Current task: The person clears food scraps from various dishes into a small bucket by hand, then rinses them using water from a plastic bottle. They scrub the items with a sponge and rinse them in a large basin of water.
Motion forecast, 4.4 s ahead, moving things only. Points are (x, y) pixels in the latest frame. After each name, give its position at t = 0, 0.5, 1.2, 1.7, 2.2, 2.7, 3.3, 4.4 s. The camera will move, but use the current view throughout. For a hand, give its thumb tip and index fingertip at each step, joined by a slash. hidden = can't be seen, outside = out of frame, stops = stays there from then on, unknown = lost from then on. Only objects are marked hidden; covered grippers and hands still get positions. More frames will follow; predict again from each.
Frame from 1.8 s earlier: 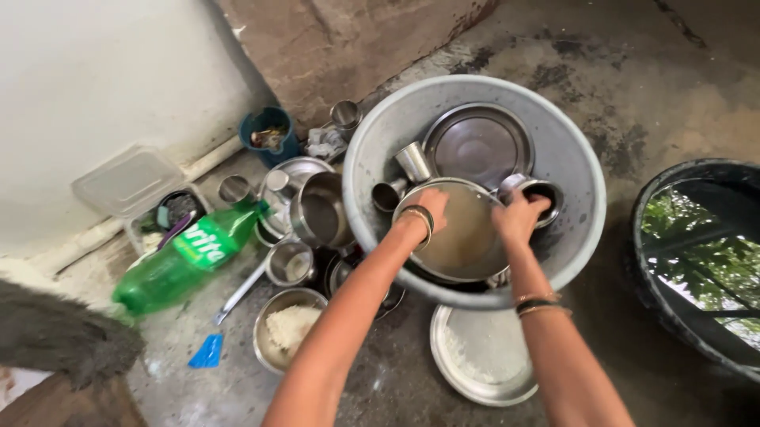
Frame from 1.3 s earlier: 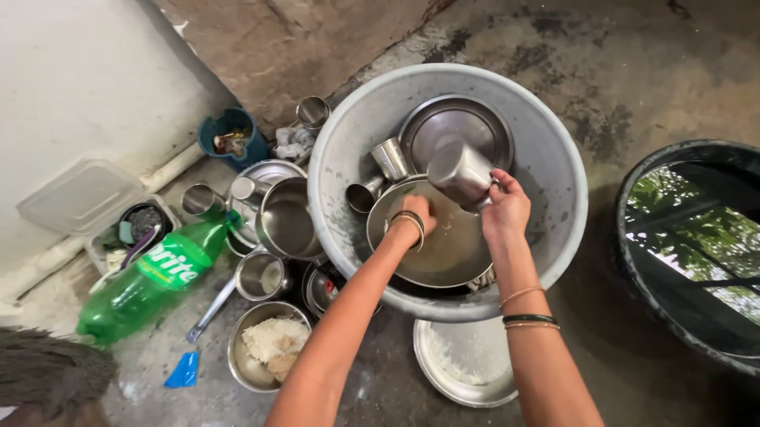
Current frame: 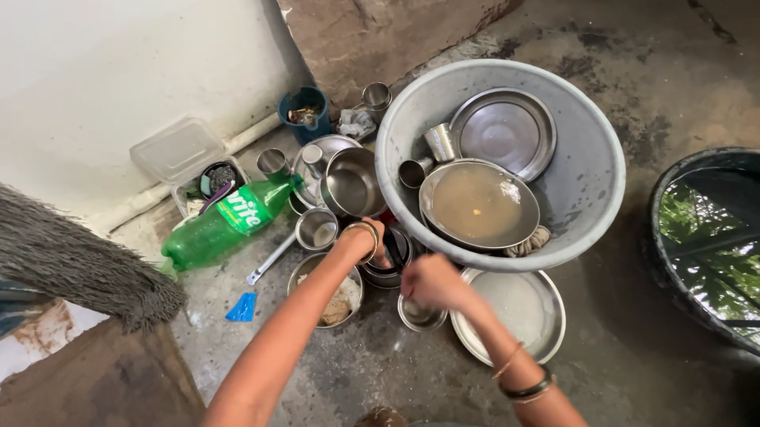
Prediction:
steel wok: (479, 205) (473, 209) (464, 172) (362, 160) (314, 181) (330, 200) stops
beige cloth rag: (530, 242) (530, 242) (530, 242) (523, 242) (526, 209) (464, 197) (461, 201) (664, 331)
left hand: (383, 267)/(369, 241) (423, 211)/(417, 200) (433, 191)/(442, 129) (359, 197)/(354, 160) (341, 220)/(336, 191) (443, 162)/(439, 174) (449, 178)/(461, 180) (465, 225)/(459, 212)
right hand: (418, 288)/(409, 289) (462, 208)/(467, 203) (474, 148)/(475, 148) (504, 231)/(511, 220) (521, 210)/(521, 201) (450, 192)/(444, 166) (456, 203)/(464, 191) (624, 305)/(618, 320)

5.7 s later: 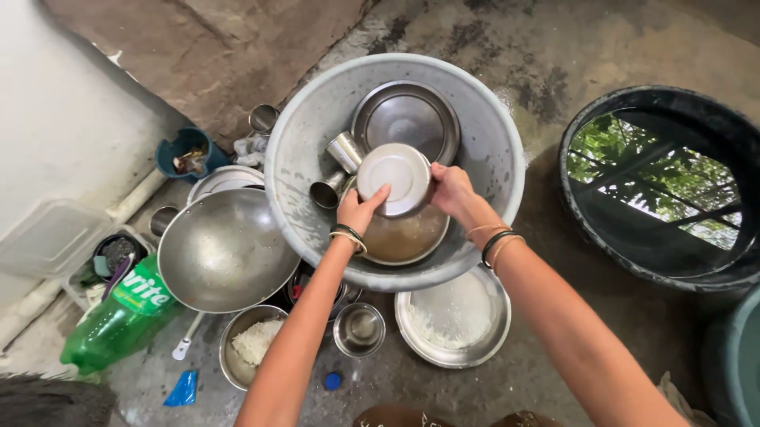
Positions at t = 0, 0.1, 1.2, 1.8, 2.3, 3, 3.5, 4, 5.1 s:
wide shallow steel pan: (401, 228) (401, 228) (401, 228) (387, 213) (380, 203) (263, 210) (204, 272) (188, 265) (188, 265)
flat-bottomed steel bowl: (394, 180) (393, 179) (385, 181) (238, 258) (235, 261) hidden hidden hidden hidden
round steel plate: (405, 125) (405, 125) (405, 125) (405, 125) (405, 125) (405, 125) (405, 125) (405, 125) (365, 167)
steel tumbler: (346, 152) (346, 152) (346, 152) (346, 152) (346, 152) (346, 152) (350, 233) (350, 230) (384, 189)
steel tumbler: (328, 191) (328, 191) (328, 191) (328, 191) (328, 191) (328, 191) (328, 191) (328, 191) (355, 244)
left hand: (384, 186)/(367, 186) (385, 187)/(376, 186) (373, 174)/(367, 175) (255, 265)/(223, 252) (344, 216)/(316, 189) (206, 254)/(199, 251) (131, 314)/(118, 313) (285, 223)/(287, 205) (344, 222)/(350, 217)
right hand: (432, 164)/(424, 163) (431, 159)/(422, 160) (413, 166)/(399, 161) (429, 183)/(434, 175) (397, 176)/(391, 169) (340, 177)/(337, 176) (369, 269)/(330, 236) (372, 237)/(356, 218) (390, 180)/(394, 173)

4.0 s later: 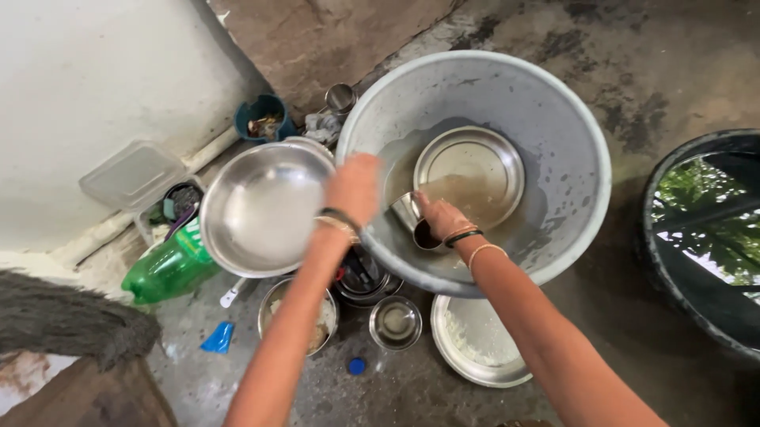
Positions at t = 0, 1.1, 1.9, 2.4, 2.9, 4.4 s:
round steel plate: (469, 177) (485, 138) (518, 108) (430, 132) (285, 130) (211, 303)
steel tumbler: (410, 210) (464, 173) (504, 122) (491, 147) (416, 146) (224, 279)
steel tumbler: (427, 235) (417, 223) (412, 190) hidden hidden hidden
left hand: (368, 183)/(372, 166) (407, 200)/(413, 197) (398, 165)/(403, 163) (379, 114)/(372, 133) (223, 141)/(227, 160) (222, 323)/(221, 343)
right hand: (433, 221)/(422, 198) (471, 166)/(477, 160) (521, 108)/(519, 94) (513, 150)/(516, 154) (433, 162)/(420, 160) (237, 294)/(245, 278)

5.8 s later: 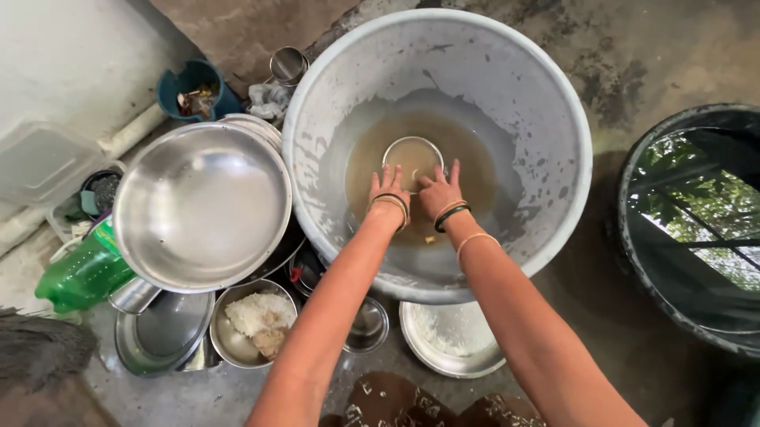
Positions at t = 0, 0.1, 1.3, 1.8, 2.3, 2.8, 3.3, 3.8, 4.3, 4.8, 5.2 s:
wide shallow steel pan: (203, 206) (203, 206) (203, 206) (203, 206) (223, 187) (216, 197) (216, 197) (231, 188) (291, 180) (377, 160) (405, 163)
small shallow steel dish: (413, 164) (413, 171) (244, 222) (236, 195) (236, 195) (236, 195) (236, 195) (244, 189) (302, 191) (384, 173) (410, 175)
large grey plastic basin: (437, 154) (437, 154) (437, 154) (421, 151) (461, 70) (469, 48) (482, 34) stops
steel saucepan with black handle: hidden hidden hidden hidden hidden hidden hidden (264, 266) (264, 266) (264, 266) (312, 164)
left hand: (401, 216)/(402, 195) (399, 220)/(400, 196) (231, 242)/(235, 228) (350, 248)/(348, 218) (288, 229)/(303, 173) (298, 217)/(272, 164) (300, 204)/(236, 167) (194, 225)/(156, 241) (250, 227)/(250, 223) (334, 183)/(298, 174) (364, 194)/(321, 185)
right hand: (426, 198)/(427, 196) (421, 200)/(421, 196) (278, 232)/(259, 222) (363, 259)/(365, 249) (380, 171)/(395, 157) (405, 135)/(418, 122) (432, 106)/(421, 63) (287, 181)/(308, 177) (351, 197)/(348, 194) (422, 190)/(421, 190) (439, 199)/(439, 197)

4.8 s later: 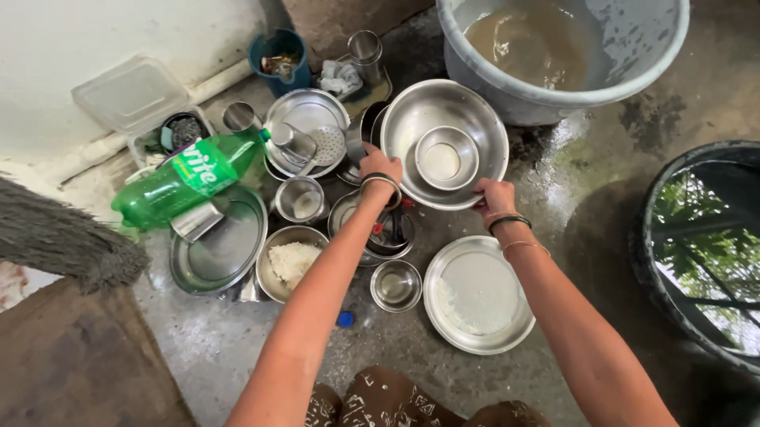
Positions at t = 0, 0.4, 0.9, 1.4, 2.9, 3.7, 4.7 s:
steel wok: hidden hidden (407, 155) (411, 150) hidden (463, 155) (463, 155)
wide shallow steel pan: (444, 144) (466, 154) (471, 153) (474, 149) (552, 173) stops
small shallow steel dish: (446, 158) (468, 167) (472, 167) (474, 163) (545, 186) stops
small teal scrap bucket: (279, 62) (279, 62) (279, 62) (293, 45) (421, 66) (642, 220) (617, 224)
steel bowl for leftover rice: (292, 263) (292, 263) (292, 263) (292, 263) (292, 263) (292, 263) (316, 265)
lump of leftover white rice: (293, 260) (293, 260) (293, 260) (293, 260) (293, 260) (293, 260) (320, 261)
steel saucepan with black handle: (370, 133) (379, 136) (391, 131) stops
left hand: (397, 157)/(363, 143) (422, 175)/(382, 159) (332, 111)/(314, 100) (331, 92)/(305, 86) (363, 124)/(367, 95) (532, 276)/(568, 238) (294, 239)/(282, 230)
right hand: (477, 184)/(476, 184) (491, 196)/(491, 195) (482, 198)/(484, 198) (482, 199)/(484, 198) (421, 148)/(426, 72) (589, 243)/(610, 233) (567, 253)/(579, 231)

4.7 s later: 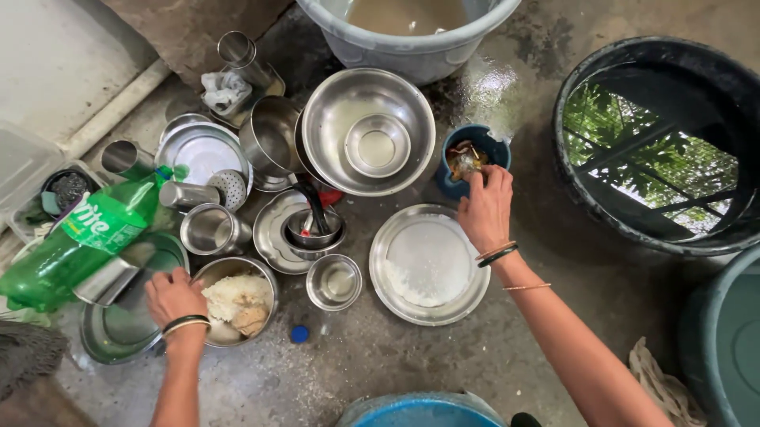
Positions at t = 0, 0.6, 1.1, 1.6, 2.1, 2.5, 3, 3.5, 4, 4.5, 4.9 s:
small teal scrap bucket: (471, 160) (476, 165) (479, 175) (486, 194) stops
steel bowl for leftover rice: (233, 301) (207, 259) (429, 139) (460, 133) (438, 124) (431, 114) (449, 114) (495, 117) (482, 125) (459, 105) (438, 108)
lump of leftover white rice: (235, 295) (208, 263) (419, 131) (444, 137) (502, 103) (483, 168) (474, 169) stops
brown flatbread scraps: (249, 318) (243, 276) (433, 157) (441, 155) (448, 153) (442, 142) (450, 140) (463, 154) (476, 167) (469, 176) (467, 178)
left hand: (202, 282)/(183, 278) (156, 258)/(136, 242) (381, 138)/(373, 109) (419, 134)/(408, 111) (411, 128)/(394, 106) (403, 124)/(383, 104) (418, 126)/(408, 103) (452, 136)/(450, 113) (449, 138)/(457, 135) (425, 129)/(427, 112) (400, 132)/(389, 113)
right hand: (467, 201)/(469, 176) (481, 197)/(472, 187) (455, 172)/(453, 133) (450, 157)/(451, 115) (486, 120)/(510, 73) (488, 173)/(473, 159) (482, 142)/(493, 125) (453, 140)/(459, 128) (467, 178)/(472, 150) (476, 195)/(473, 190) (479, 174)/(474, 169)

